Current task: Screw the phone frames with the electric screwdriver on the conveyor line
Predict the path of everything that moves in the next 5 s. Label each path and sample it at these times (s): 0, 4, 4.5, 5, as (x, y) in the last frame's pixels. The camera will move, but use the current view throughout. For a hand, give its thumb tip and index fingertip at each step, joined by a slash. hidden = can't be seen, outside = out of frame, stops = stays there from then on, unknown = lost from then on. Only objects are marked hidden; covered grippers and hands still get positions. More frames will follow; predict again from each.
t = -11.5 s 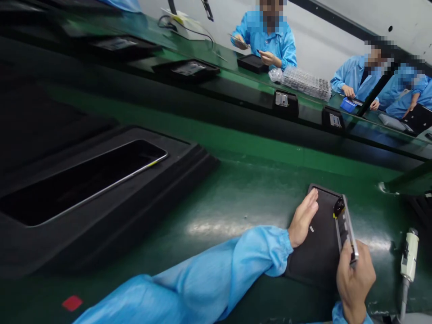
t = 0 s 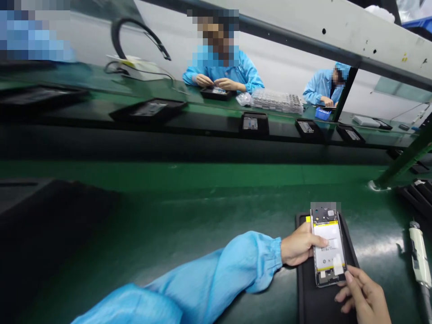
left hand: (333, 249)/(337, 234) (26, 214)/(1, 203) (115, 188)/(130, 172) (255, 189)/(253, 182)

